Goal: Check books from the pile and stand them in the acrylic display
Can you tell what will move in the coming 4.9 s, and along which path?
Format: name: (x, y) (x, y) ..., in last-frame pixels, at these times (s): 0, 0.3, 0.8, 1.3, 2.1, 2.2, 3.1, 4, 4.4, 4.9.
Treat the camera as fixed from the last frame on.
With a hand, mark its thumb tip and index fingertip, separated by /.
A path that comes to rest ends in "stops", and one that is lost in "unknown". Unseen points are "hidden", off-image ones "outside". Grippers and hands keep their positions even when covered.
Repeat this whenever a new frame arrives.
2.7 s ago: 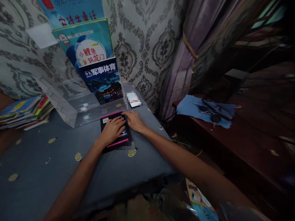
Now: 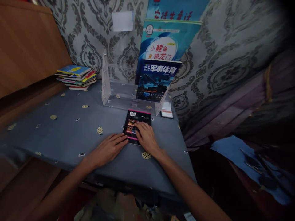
black book with pink trim: (137, 127) (137, 127) (137, 127) (137, 127) (131, 131) (128, 130) (125, 129) (124, 129) (124, 128) (120, 128)
left hand: (121, 147)/(129, 142) (120, 147)/(128, 141) (121, 147)/(128, 141) (122, 147)/(128, 140) (117, 139)/(117, 133) (115, 134)/(114, 127) (139, 138)/(137, 135) (137, 138)/(138, 134) (123, 145)/(120, 131) (119, 149)/(120, 139)
right hand: (137, 130)/(133, 125) (130, 134)/(124, 130) (128, 127)/(123, 122) (127, 120)/(125, 114) (136, 121)/(136, 118) (139, 120)/(136, 119) (152, 125)/(145, 125) (148, 129)/(143, 132) (147, 128)/(145, 132) (138, 124)/(135, 122)

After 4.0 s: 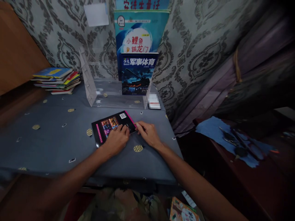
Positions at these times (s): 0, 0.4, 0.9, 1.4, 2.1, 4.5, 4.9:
left hand: (128, 134)/(129, 130) (114, 143)/(110, 130) (111, 148)/(111, 138) (110, 144)/(111, 139) (111, 146)/(111, 139) (108, 118)/(108, 113) (108, 118)/(109, 114)
right hand: (136, 123)/(133, 127) (136, 123)/(134, 127) (127, 120)/(125, 119) (123, 129)/(119, 128) (116, 143)/(112, 142) (170, 208)/(143, 196) (113, 134)/(113, 125)

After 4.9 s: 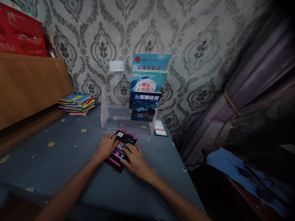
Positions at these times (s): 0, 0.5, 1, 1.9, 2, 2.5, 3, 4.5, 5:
black book with pink trim: (119, 150) (118, 150) (118, 150) (132, 135) (133, 134) (132, 135) (134, 137) (135, 125) (136, 123)
left hand: (116, 140)/(117, 137) (117, 139)/(118, 136) (119, 137)/(119, 136) (123, 128)/(125, 124) (125, 130)/(126, 125) (128, 139)/(128, 136) (128, 140)/(127, 138) (130, 129)/(129, 123) (131, 128)/(130, 122)
right hand: (122, 158)/(121, 148) (125, 151)/(129, 139) (126, 151)/(129, 139) (141, 137)/(139, 137) (143, 137)/(140, 138) (140, 141)/(140, 141) (142, 142)/(140, 140) (142, 132)/(142, 129) (143, 131)/(143, 129)

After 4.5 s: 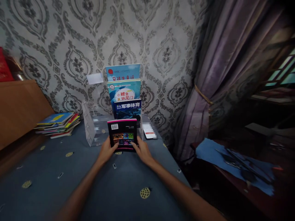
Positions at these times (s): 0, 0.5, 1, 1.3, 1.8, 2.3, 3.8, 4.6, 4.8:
black book with pink trim: (123, 136) (124, 133) (126, 125) (126, 120) (127, 110) (128, 110) (129, 116) stops
left hand: (118, 142)/(116, 135) (120, 140)/(118, 134) (121, 131)/(118, 127) (121, 128)/(118, 125) (120, 118)/(117, 115) (121, 116)/(119, 114) (119, 120)/(118, 117) stops
right hand: (131, 142)/(131, 138) (133, 140)/(133, 137) (134, 132)/(136, 132) (135, 127)/(135, 126) (136, 116)/(137, 115) (137, 115)/(137, 113) (142, 117)/(138, 112) stops

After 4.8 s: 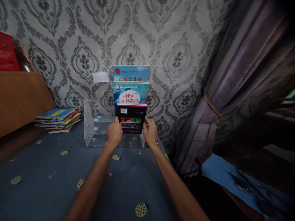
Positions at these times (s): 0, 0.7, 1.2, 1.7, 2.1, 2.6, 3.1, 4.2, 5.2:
left hand: (119, 123)/(119, 119) (118, 124)/(119, 120) (120, 124)/(119, 117) (98, 114)/(102, 111) (64, 112)/(63, 111) (56, 113)/(54, 114) (62, 124)/(61, 124) (61, 119)/(59, 119) (57, 121)/(60, 116)
right hand: (144, 123)/(141, 117) (145, 124)/(141, 117) (145, 123)/(142, 119) (139, 123)/(144, 134) (97, 163)/(107, 169) unknown

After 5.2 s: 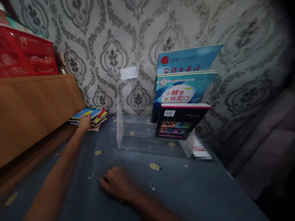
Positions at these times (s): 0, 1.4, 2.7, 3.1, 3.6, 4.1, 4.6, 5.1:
blue book with yellow label: (87, 114) (90, 152) (102, 171) (111, 189) (146, 202) (176, 197) stops
left hand: (89, 121)/(90, 116) (92, 167)/(95, 157) (95, 161)/(93, 155) (107, 171)/(106, 161) (142, 178)/(141, 164) (169, 174)/(167, 162) (151, 157)/(156, 155) (150, 161)/(157, 160)
right hand: (100, 181)/(105, 184) (100, 177)/(107, 186) (139, 180)/(138, 185) (142, 180)/(138, 174) (175, 179)/(167, 171) (185, 171)/(177, 163) (184, 171)/(177, 163) (183, 173)/(176, 163)

